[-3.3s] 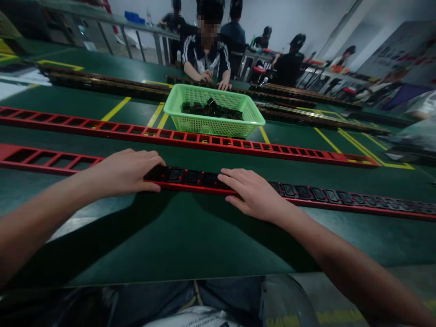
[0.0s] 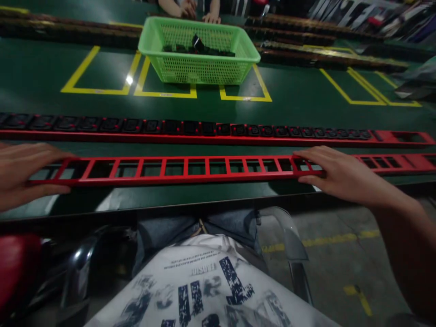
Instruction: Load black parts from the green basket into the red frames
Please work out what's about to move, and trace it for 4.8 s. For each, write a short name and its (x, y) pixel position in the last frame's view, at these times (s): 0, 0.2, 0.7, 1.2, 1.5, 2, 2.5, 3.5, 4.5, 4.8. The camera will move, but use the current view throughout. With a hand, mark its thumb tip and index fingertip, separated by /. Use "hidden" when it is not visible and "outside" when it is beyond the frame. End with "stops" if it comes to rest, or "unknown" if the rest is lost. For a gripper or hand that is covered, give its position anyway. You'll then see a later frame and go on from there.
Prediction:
long red slotted frame: (199, 134) (199, 134) (199, 135) (196, 110) (190, 98) (189, 97) (199, 97) stops
handful of black parts: hidden hidden hidden hidden (158, 91) (158, 91) (163, 89) (190, 31) hidden hidden
handful of black parts: hidden hidden hidden hidden (229, 91) (229, 91) (220, 87) (224, 34) hidden hidden
handful of black parts: hidden hidden hidden hidden hidden hidden hidden (263, 91) (251, 92) (257, 71)
handful of black parts: hidden hidden hidden hidden (191, 89) (191, 89) (191, 89) (191, 89) (203, 92) (204, 90)
right hand: (297, 174)/(287, 153) (297, 172)/(289, 153) (275, 146)/(268, 130) (272, 117)/(267, 104) (264, 109)/(259, 98) (230, 96)/(227, 88) (218, 98)/(217, 95) (223, 26)/(220, 28) (249, 94)/(244, 91) (252, 70)/(253, 68)

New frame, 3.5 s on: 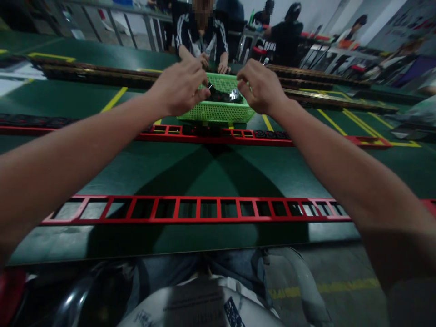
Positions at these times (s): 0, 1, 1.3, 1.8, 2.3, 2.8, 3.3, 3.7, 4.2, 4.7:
handful of black parts: (269, 134) (257, 133) (263, 119) (236, 170) (223, 67) hidden hidden hidden hidden hidden
handful of black parts: (206, 131) (213, 132) (215, 130) (224, 111) hidden hidden hidden hidden hidden hidden
handful of black parts: hidden hidden hidden hidden (146, 131) (146, 131) (145, 127) (146, 126) (142, 120) (168, 41)
handful of black parts: hidden hidden (294, 140) (294, 140) (294, 140) (294, 140) (290, 135) (298, 120) (250, 76) hidden
left hand: (211, 93)/(209, 85) (214, 135)/(216, 126) (218, 136)/(211, 125) (216, 115)/(213, 100) unknown
right hand: (235, 86)/(232, 85) (255, 134)/(250, 129) (259, 117)/(259, 114) (231, 166)/(229, 152) (229, 35)/(233, 52) (284, 137)/(281, 132) (283, 139)/(283, 137) (291, 121)/(291, 119) (239, 56)/(240, 59) (301, 135)/(297, 128)

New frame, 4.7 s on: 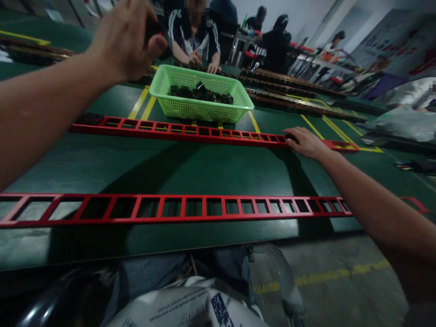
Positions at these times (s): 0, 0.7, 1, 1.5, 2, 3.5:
handful of black parts: (290, 137) (290, 136) (304, 118) hidden hidden hidden
left hand: (168, 39)/(158, 18) (159, 124)/(160, 114) (155, 128)/(157, 122) (152, 134)/(156, 121) (154, 132)/(155, 121) (106, 121)/(104, 118)
right hand: (286, 137)/(282, 130) (286, 130)/(288, 135) (303, 109)/(300, 116) (260, 54)/(258, 53) (300, 140)/(301, 142) (240, 130)/(241, 134)

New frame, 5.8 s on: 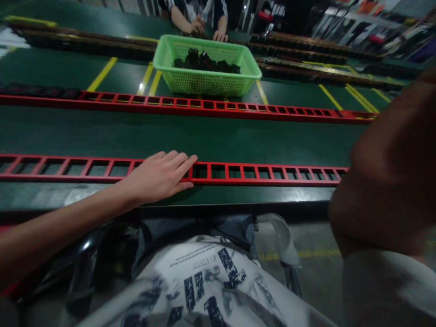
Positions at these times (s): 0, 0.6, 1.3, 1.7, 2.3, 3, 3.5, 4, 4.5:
long red slotted frame: (200, 172) (196, 151) (195, 145) stops
handful of black parts: (65, 93) (65, 93) (79, 93) (82, 92) outside hidden hidden hidden hidden
handful of black parts: hidden outside outside outside (18, 85) (42, 88) (46, 87) (42, 87) (11, 58)
black plastic part: hidden hidden hidden hidden hidden (284, 127) (279, 113) hidden hidden
black plastic part: hidden hidden hidden hidden hidden (183, 96) (183, 96) (183, 96) (195, 100)
left hand: (193, 181)/(203, 160) (199, 159)/(202, 138) (87, 96)/(84, 89) (85, 96)/(85, 96) (183, 13)/(173, 12) (58, 93)/(62, 98) (57, 87)/(50, 92) (52, 88)/(48, 92) (20, 64)/(16, 66)

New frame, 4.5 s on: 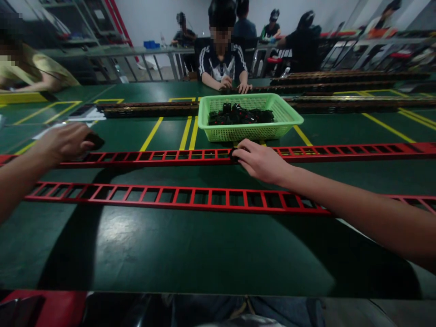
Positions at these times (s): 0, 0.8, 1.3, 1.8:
black plastic part: (234, 154) (260, 119) hidden hidden
left hand: (97, 140)/(94, 141) (145, 124)/(137, 123) (100, 155)/(82, 156) (93, 148)/(76, 151)
right hand: (237, 159)/(230, 155) (262, 125)/(258, 113) (242, 162)/(235, 159) (241, 165)/(235, 165)

